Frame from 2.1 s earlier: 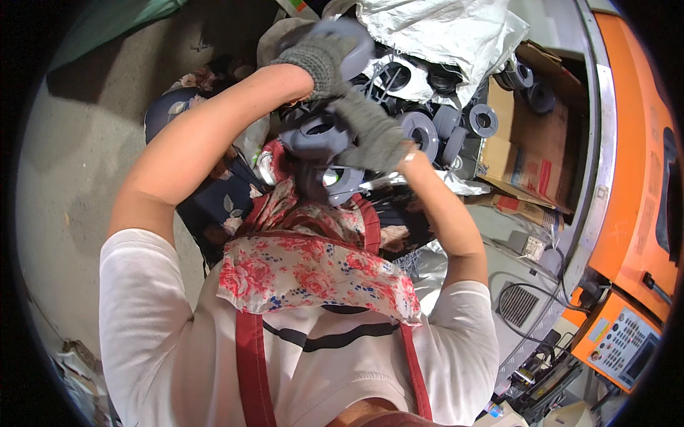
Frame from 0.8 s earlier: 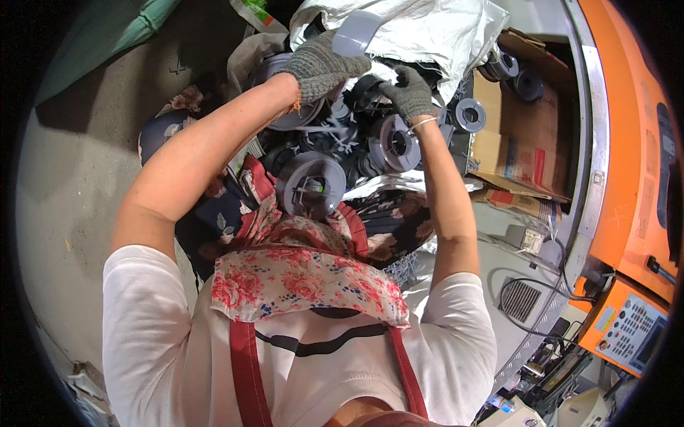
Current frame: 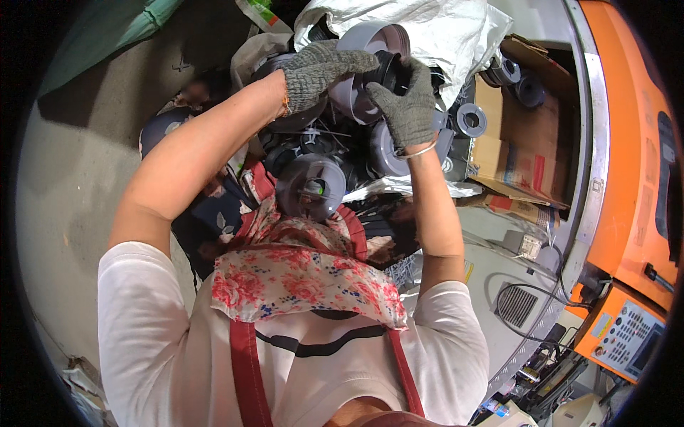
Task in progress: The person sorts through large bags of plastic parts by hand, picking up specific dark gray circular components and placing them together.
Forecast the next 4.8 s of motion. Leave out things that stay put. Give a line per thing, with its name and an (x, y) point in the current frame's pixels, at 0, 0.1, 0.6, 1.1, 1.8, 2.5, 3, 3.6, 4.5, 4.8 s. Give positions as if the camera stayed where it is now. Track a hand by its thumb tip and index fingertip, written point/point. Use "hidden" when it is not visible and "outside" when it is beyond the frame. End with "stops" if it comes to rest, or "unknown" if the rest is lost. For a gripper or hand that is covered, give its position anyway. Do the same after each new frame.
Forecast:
gray plastic disc: (369, 69) (369, 74) (362, 87) (314, 82) (284, 78) stops
gray plastic disc: (311, 187) (311, 187) (311, 187) (310, 188) (397, 115) (403, 94) (409, 108) (413, 88) (355, 78) (355, 78)
gray plastic disc: (395, 147) (395, 147) (395, 147) (395, 147) (395, 147) (395, 147) (395, 147) (395, 147) (401, 101) (395, 91)
black threaded plastic cap: (385, 73) (384, 78) (371, 95) hidden hidden hidden hidden hidden hidden hidden
black threaded plastic cap: hidden hidden hidden hidden (424, 80) (407, 97) (414, 112) (421, 98) hidden hidden
left hand: (341, 81)/(377, 63) (338, 80)/(377, 69) (376, 92)/(380, 77) (322, 127)/(336, 98) (396, 126)/(388, 121) (392, 96)/(396, 96) (403, 106)/(406, 102) (412, 113)/(409, 81) (406, 88)/(408, 105) (404, 86)/(406, 82)
right hand: (368, 92)/(395, 64) (369, 97)/(399, 56) (385, 89)/(375, 94) (318, 177)/(326, 144) (412, 85)/(438, 89) (386, 116)/(415, 85) (398, 126)/(414, 90) (411, 109)/(424, 91) (415, 91)/(419, 78) (420, 106)/(426, 102)

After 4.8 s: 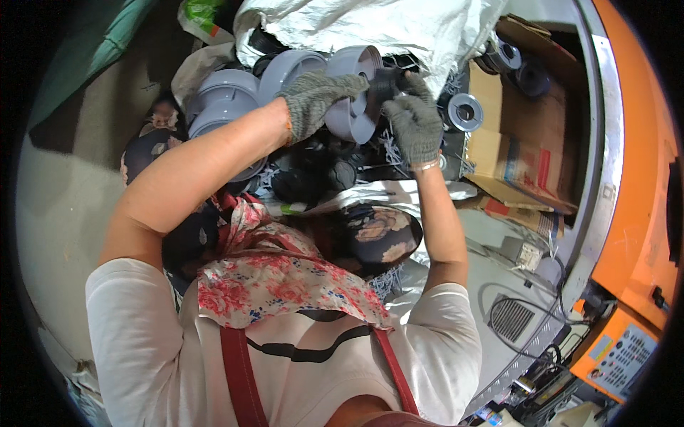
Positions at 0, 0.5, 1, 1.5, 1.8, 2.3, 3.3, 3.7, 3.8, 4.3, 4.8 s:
gray plastic disc: (355, 93) (366, 133) (389, 111) (316, 57) stops
gray plastic disc: hidden hidden hidden (415, 127) (422, 139) (371, 134) (375, 119) (373, 124) (381, 111) (386, 91) (372, 126)
black threaded plastic cap: (385, 91) (374, 138) (351, 92) (326, 49) stops
black threaded plastic cap: hidden hidden hidden hidden hidden hidden (390, 122) (383, 136) (398, 113) (396, 102) (373, 143)
left hand: (355, 87)/(364, 81) (363, 115)/(373, 115) (368, 148)/(384, 86) (355, 125)/(377, 100) (366, 165)/(405, 151) (364, 114)/(364, 106) (363, 111)/(374, 106) (362, 122)/(378, 112) (379, 124)/(387, 110) (381, 128)/(385, 100) (352, 133)/(380, 126)
right hand: (387, 107)/(395, 101) (363, 155)/(384, 102) (396, 106)/(374, 93) (402, 135)/(428, 127) (416, 178)/(427, 147) (389, 76)/(397, 65) (377, 133)/(403, 94) (370, 154)/(392, 100) (379, 121)/(401, 93) (383, 125)/(380, 121) (374, 145)/(383, 108)

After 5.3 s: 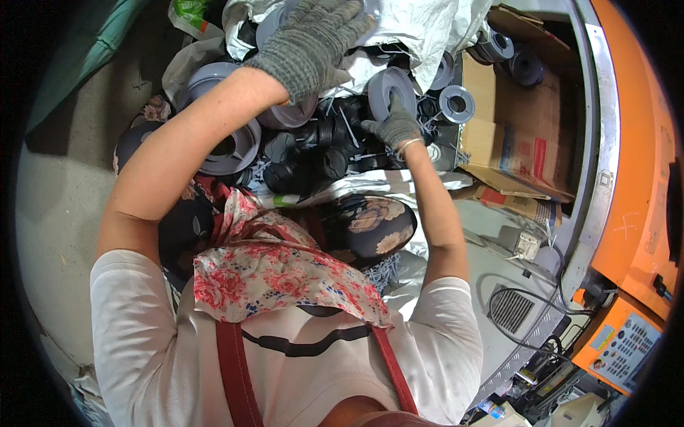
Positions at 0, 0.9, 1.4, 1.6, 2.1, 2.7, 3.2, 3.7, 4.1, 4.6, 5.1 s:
gray plastic disc: (280, 32) (280, 32) (280, 32) (280, 32) (280, 32) (280, 32) (280, 32) (280, 32) (280, 32) (280, 32) (301, 87)
gray plastic disc: (344, 19) (330, 15) (330, 15) (330, 15) (330, 15) (330, 15) (330, 15) (330, 15) (330, 15) (330, 15) (327, 45)
gray plastic disc: (392, 94) (333, 101) (359, 116) (360, 130) (361, 111) (321, 170) stops
gray plastic disc: hidden (394, 114) (394, 114) (394, 114) (394, 114) (382, 109) (339, 95) (356, 121) (363, 99) (360, 49) (353, 34)
black threaded plastic cap: (354, 82) (343, 12) (343, 12) (343, 12) (343, 12) (343, 12) (343, 12) (343, 12) (343, 12) hidden hidden
black threaded plastic cap: hidden (397, 68) (374, 115) (367, 137) (375, 118) (321, 170) stops
black threaded plastic cap: hidden hidden hidden hidden hidden hidden (363, 112) (370, 122) (377, 109) (382, 54) hidden
left hand: (347, 61)/(370, 15) (352, 90)/(350, 87) (326, 128)/(354, 114) (332, 136)/(363, 124) (362, 143)/(367, 122) (359, 139)/(358, 127) (353, 106)/(339, 98) (330, 144)/(361, 118) (363, 127)/(370, 111) (369, 74)/(365, 35) (301, 12)/outside
right hand: (369, 124)/(397, 94) (388, 73)/(400, 79) (358, 134)/(385, 88) (361, 156)/(376, 106) (386, 120)/(374, 121) (373, 141)/(384, 122) (354, 117)/(375, 102) (355, 149)/(377, 95) (374, 120)/(370, 115) (400, 80)/(389, 84) (356, 29)/(358, 22)

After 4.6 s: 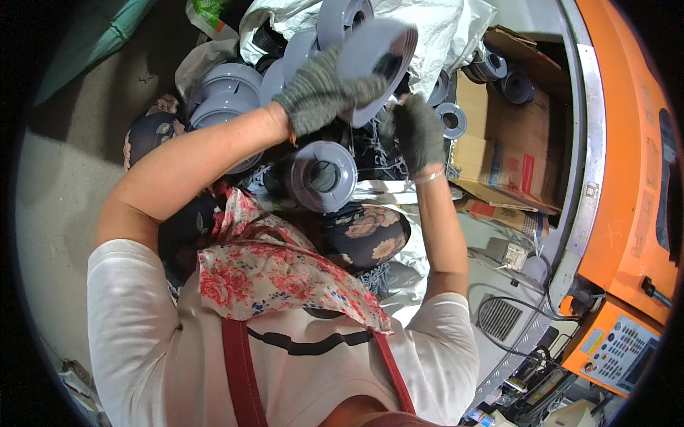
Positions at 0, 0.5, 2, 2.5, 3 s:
gray plastic disc: (227, 135) (227, 135) (227, 135) (246, 109) (287, 113)
gray plastic disc: (230, 91) (230, 91) (230, 91) (253, 99) (275, 108)
gray plastic disc: (281, 89) (285, 109) hidden hidden hidden
gray plastic disc: (310, 62) (312, 95) hidden hidden hidden
gray plastic disc: (344, 21) (339, 59) hidden hidden hidden
gray plastic disc: (323, 176) (323, 176) (323, 176) (328, 173) (315, 129)
gray plastic disc: (377, 66) (366, 51) hidden hidden hidden
black threaded plastic cap: (323, 176) (323, 176) (323, 176) (331, 174) (325, 132)
left hand: (382, 89)/(379, 53) (320, 25)/(327, 9) (169, 72)/(176, 25) (237, 97)/(245, 68) (283, 75)/(285, 79)
right hand: (405, 97)/(394, 101) (366, 46)/(368, 40) (355, 50)/(384, 37) (337, 168)/(348, 160) (317, 121)/(300, 118)

